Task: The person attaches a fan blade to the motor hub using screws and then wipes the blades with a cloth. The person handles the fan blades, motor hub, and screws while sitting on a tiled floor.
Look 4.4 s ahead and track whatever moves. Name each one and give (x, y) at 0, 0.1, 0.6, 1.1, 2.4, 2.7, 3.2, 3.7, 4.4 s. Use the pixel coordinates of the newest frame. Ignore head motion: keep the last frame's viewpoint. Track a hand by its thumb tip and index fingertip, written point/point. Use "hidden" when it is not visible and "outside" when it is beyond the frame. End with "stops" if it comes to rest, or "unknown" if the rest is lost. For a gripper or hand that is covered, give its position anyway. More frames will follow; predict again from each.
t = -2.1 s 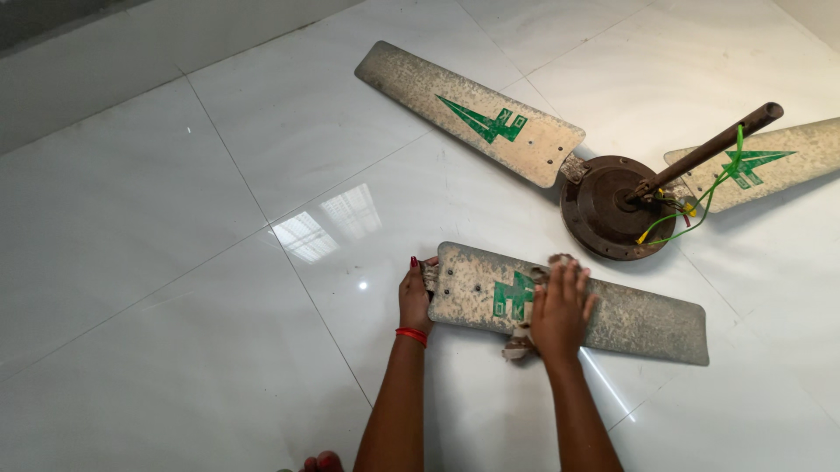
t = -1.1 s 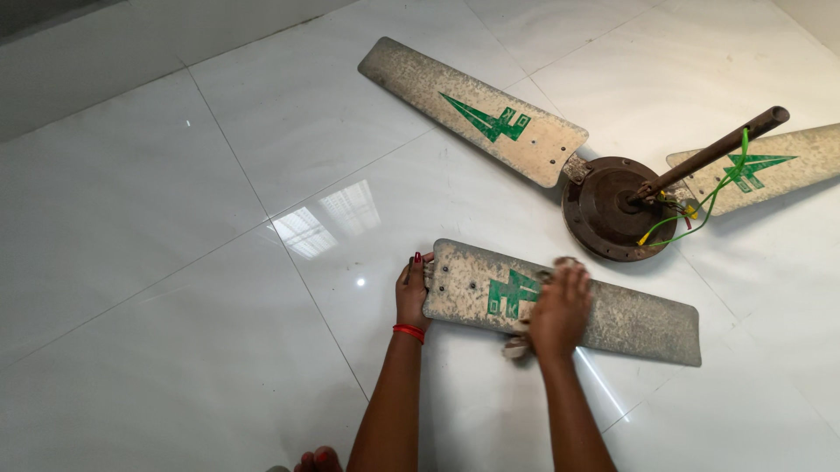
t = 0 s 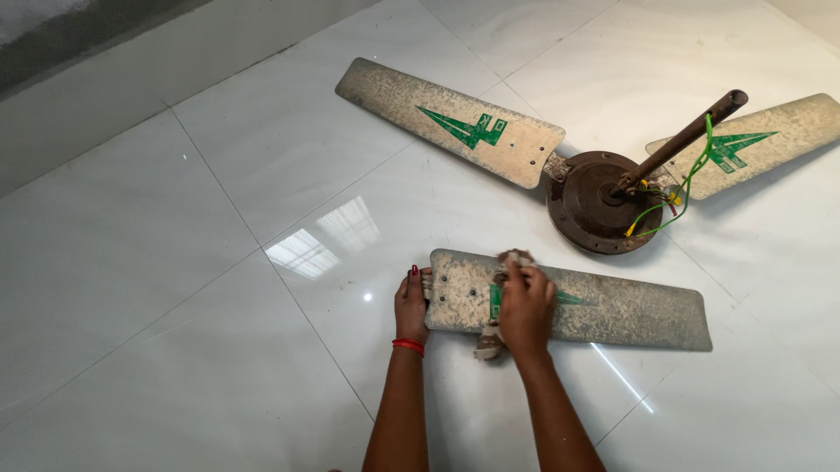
brown zigzag-striped cloth: (504, 302) (533, 301) (488, 308) (466, 306) (469, 291) (498, 296) (626, 319) (453, 289) (585, 310)
right hand: (508, 287)/(512, 261) (539, 283)/(545, 261) (487, 297)/(487, 268) (471, 296)/(452, 282) (461, 282)/(468, 254) (491, 280)/(506, 251) (626, 289)/(663, 279) (443, 287)/(447, 256) (584, 282)/(620, 266)

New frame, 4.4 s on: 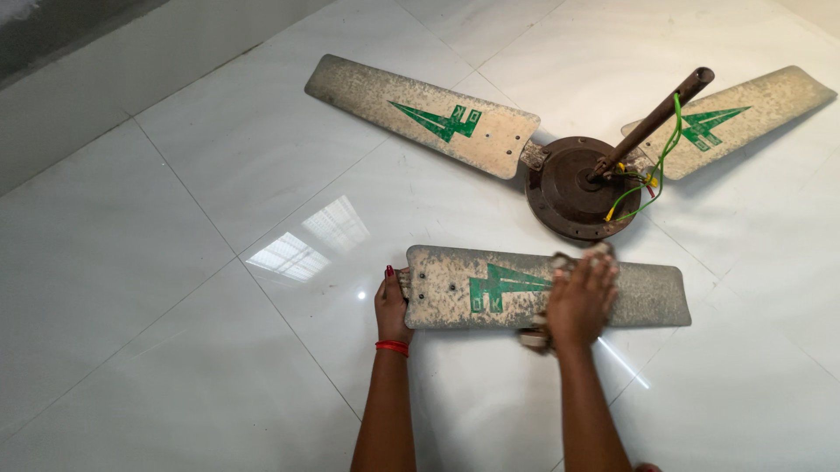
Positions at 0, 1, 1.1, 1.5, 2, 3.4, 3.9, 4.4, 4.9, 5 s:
worn gray and beige fan blade: (545, 290) (544, 287) (546, 287) (545, 287) (547, 286) (559, 290) (559, 328) (552, 322) (557, 314) (557, 315)
brown zigzag-striped cloth: (564, 298) (560, 291) (509, 288) (517, 289) (607, 298) (534, 284) (570, 316) (457, 293) (517, 291) (498, 297)
left hand: (390, 270)/(411, 271) (389, 268)/(408, 270) (388, 269)/(408, 269) (389, 271)/(409, 270) (391, 269)/(410, 268) (373, 273)/(394, 249) (399, 268)/(439, 242) (401, 264)/(433, 258) (402, 258)/(432, 243) (403, 258)/(434, 241)
right hand: (561, 270)/(595, 251) (552, 263)/(590, 243) (491, 268)/(519, 239) (503, 270)/(519, 236) (603, 265)/(642, 254) (547, 299)/(539, 290) (541, 288)/(559, 287) (428, 311)/(423, 267) (495, 284)/(503, 258) (467, 301)/(477, 267)

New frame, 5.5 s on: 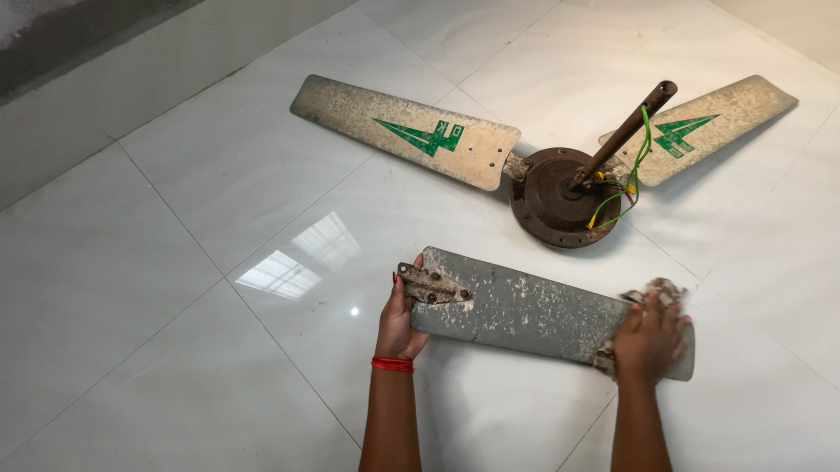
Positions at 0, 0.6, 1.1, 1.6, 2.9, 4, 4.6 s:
worn gray and beige fan blade: (549, 317) (554, 317) (568, 318) (565, 319) (570, 304) (567, 300) (565, 299)
brown zigzag-striped cloth: (639, 325) (444, 304) (549, 303) (673, 325) (491, 315) (638, 322) (484, 307)
left hand: (396, 274)/(424, 256) (405, 279)/(429, 269) (410, 283)/(432, 267) (420, 284)/(436, 274) (429, 283)/(435, 268) (430, 279)/(435, 268) (402, 276)/(432, 268)
right hand: (636, 305)/(655, 290) (416, 306)/(426, 307) (540, 295)/(543, 286) (671, 315)/(679, 318) (458, 307)/(473, 277) (623, 287)/(651, 275) (452, 292)/(444, 274)

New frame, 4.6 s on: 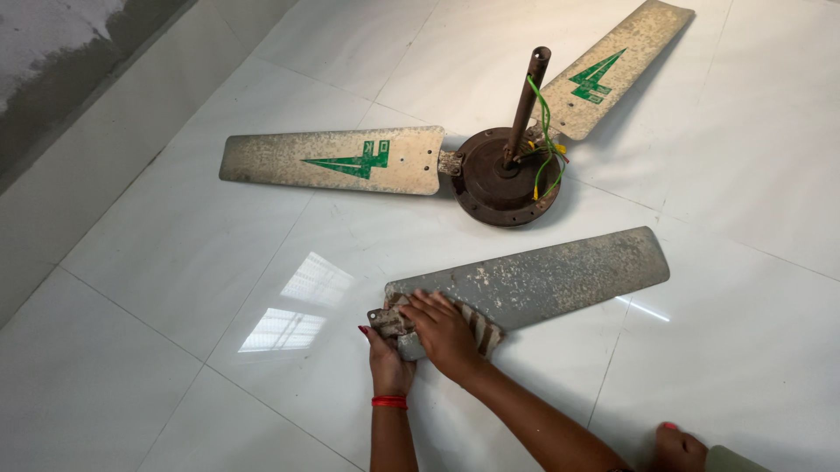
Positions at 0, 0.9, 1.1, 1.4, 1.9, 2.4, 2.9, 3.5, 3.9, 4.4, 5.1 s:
worn gray and beige fan blade: (529, 288) (526, 292) (525, 290) (528, 292) (527, 295) (524, 297) (522, 288) (515, 286) (506, 232) (436, 259) (688, 328)
brown zigzag-striped cloth: (453, 325) (470, 329) (501, 338) (504, 335) (592, 295) (580, 312) (505, 323) (637, 302) (550, 310) (383, 387) (383, 369)
left hand: (362, 323)/(392, 301) (361, 326)/(388, 299) (359, 327)/(388, 300) (360, 326)/(389, 300) (361, 326)/(389, 301) (359, 328)/(385, 302) (361, 328)/(386, 302) (348, 340)/(376, 311) (285, 349)/(314, 312) (219, 364)/(260, 320) (459, 233)/(494, 227)
right hand: (416, 322)/(403, 305) (431, 328)/(420, 320) (466, 296)/(457, 289) (466, 305)/(457, 285) (580, 261)/(572, 241) (572, 283)/(577, 252) (474, 292)/(466, 265) (657, 269)/(661, 253) (567, 276)/(560, 266) (380, 398)/(377, 366) (585, 336)/(544, 240)

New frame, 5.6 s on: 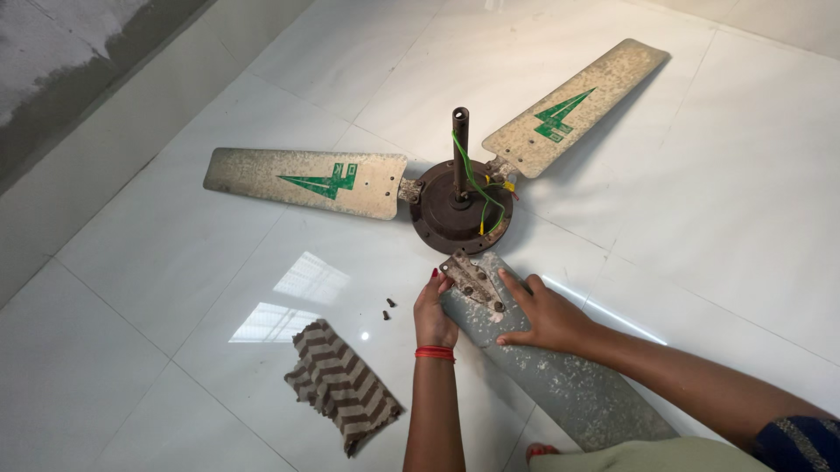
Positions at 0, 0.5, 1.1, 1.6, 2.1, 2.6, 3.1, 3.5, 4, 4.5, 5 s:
worn gray and beige fan blade: (558, 367) (548, 341) (549, 328) (563, 332) (570, 335) (570, 333) (572, 334) (569, 335) (566, 336) (563, 341) (553, 336)
small dark screw: (391, 303) (391, 303) (391, 303) (391, 303) (391, 303) (391, 303) (391, 303) (391, 303) (391, 303) (391, 303) (429, 277)
left hand: (435, 274)/(446, 273) (427, 239)/(425, 241) (444, 241)/(441, 243) (490, 276)/(496, 279) (496, 276)/(506, 283) (514, 286)/(520, 286) (514, 288)/(520, 287) (513, 288)/(519, 288) (512, 289)/(519, 292) (517, 295)/(525, 296) (512, 301)/(517, 295)
right hand: (500, 345)/(505, 269) (504, 319)/(519, 253) (508, 307)/(526, 244) (514, 306)/(527, 242) (519, 310)/(528, 245) (523, 310)/(531, 245) (524, 309)/(532, 245) (523, 311)/(531, 247) (524, 308)/(530, 252) (469, 265)/(472, 245) (380, 292)/(373, 289)

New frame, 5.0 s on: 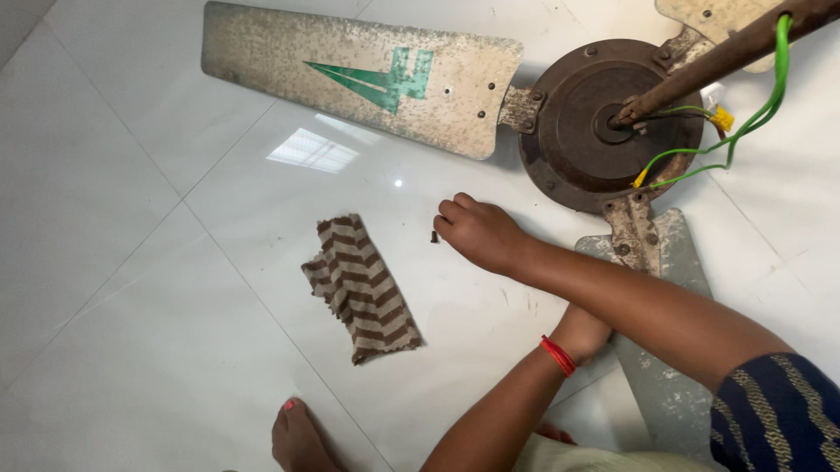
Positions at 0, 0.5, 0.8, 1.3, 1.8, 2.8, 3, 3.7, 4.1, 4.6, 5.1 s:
small dark screw: (518, 209) (599, 197) (658, 189) (649, 188) (638, 187) (645, 189) (646, 189) (639, 190) (641, 190) stops
right hand: (453, 235)/(445, 229) (643, 196)/(636, 180) (669, 205)/(672, 189) (658, 197)/(656, 182) (652, 198)/(648, 184) (637, 200)/(671, 192) (656, 209)/(661, 173) (651, 201)/(648, 183) (644, 200)/(665, 186) (646, 198)/(649, 177) (650, 206)/(654, 181)

